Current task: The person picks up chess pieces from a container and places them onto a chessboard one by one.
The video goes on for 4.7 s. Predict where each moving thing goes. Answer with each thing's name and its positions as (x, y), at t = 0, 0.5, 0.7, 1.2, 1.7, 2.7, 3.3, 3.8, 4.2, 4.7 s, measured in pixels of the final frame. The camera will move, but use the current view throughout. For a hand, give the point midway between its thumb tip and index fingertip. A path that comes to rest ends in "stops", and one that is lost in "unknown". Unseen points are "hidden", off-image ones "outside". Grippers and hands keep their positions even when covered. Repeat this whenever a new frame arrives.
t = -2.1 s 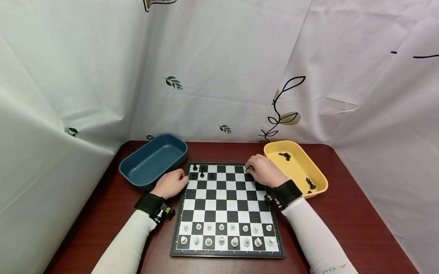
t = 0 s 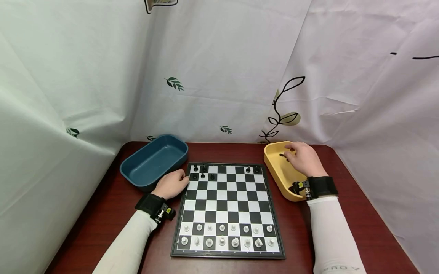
right hand: (287, 151) (290, 155) (290, 157) (289, 164) (290, 165) (293, 172) (292, 163) (281, 153) (268, 153) (249, 159)

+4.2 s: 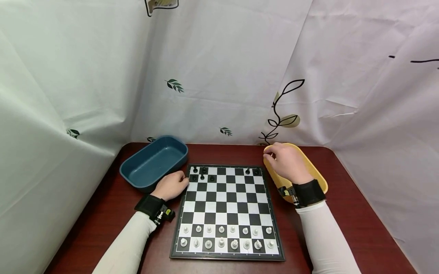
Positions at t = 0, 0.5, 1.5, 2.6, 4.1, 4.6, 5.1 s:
right hand: (268, 155) (249, 161) (225, 174) (220, 180) (270, 151) (282, 153) (285, 156)

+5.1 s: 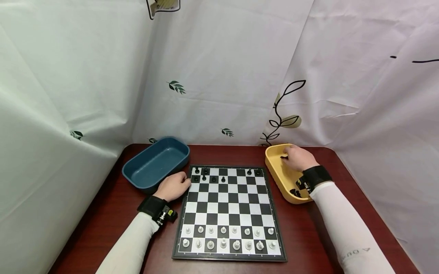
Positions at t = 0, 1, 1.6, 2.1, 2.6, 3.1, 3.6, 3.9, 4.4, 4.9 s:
black chess pawn: hidden hidden hidden hidden hidden hidden (281, 159) (272, 162) (257, 167) (241, 172)
right hand: (286, 157) (287, 162) (290, 164) (290, 165) (290, 166) (291, 166) (284, 163) (275, 160) (260, 163) (241, 174)

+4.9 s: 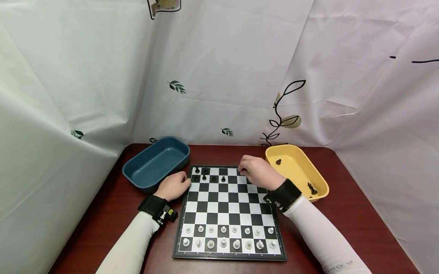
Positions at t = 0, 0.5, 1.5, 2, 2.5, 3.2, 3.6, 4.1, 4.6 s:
black chess pawn: (241, 172) (233, 178) stops
right hand: (241, 174) (233, 178) (233, 178) (250, 161) (274, 154) (282, 159) (279, 162) (278, 162) (279, 167)

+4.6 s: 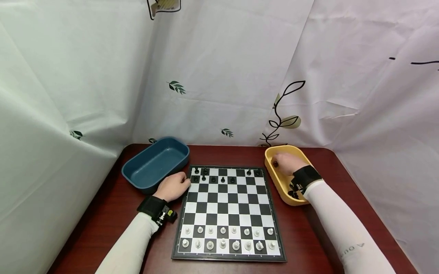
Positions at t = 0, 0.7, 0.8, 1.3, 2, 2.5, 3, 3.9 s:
black chess bishop: (276, 164) (279, 165) (280, 165) (281, 159) (268, 155) (245, 154) (226, 160) (214, 169)
right hand: (278, 168) (282, 167) (282, 166) (282, 161) (268, 155) (246, 155) (226, 163) (214, 171)

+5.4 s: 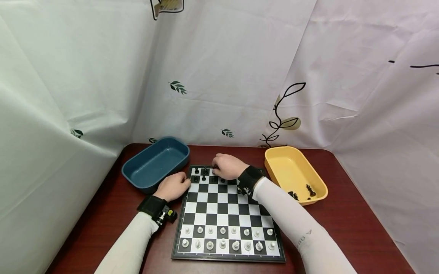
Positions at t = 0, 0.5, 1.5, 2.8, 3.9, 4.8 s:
yellow plastic tray: (296, 175) (296, 175) (296, 175) (298, 179) (299, 182) (299, 184)
right hand: (214, 171) (226, 160) (271, 156) (300, 187) (297, 200) (299, 202)

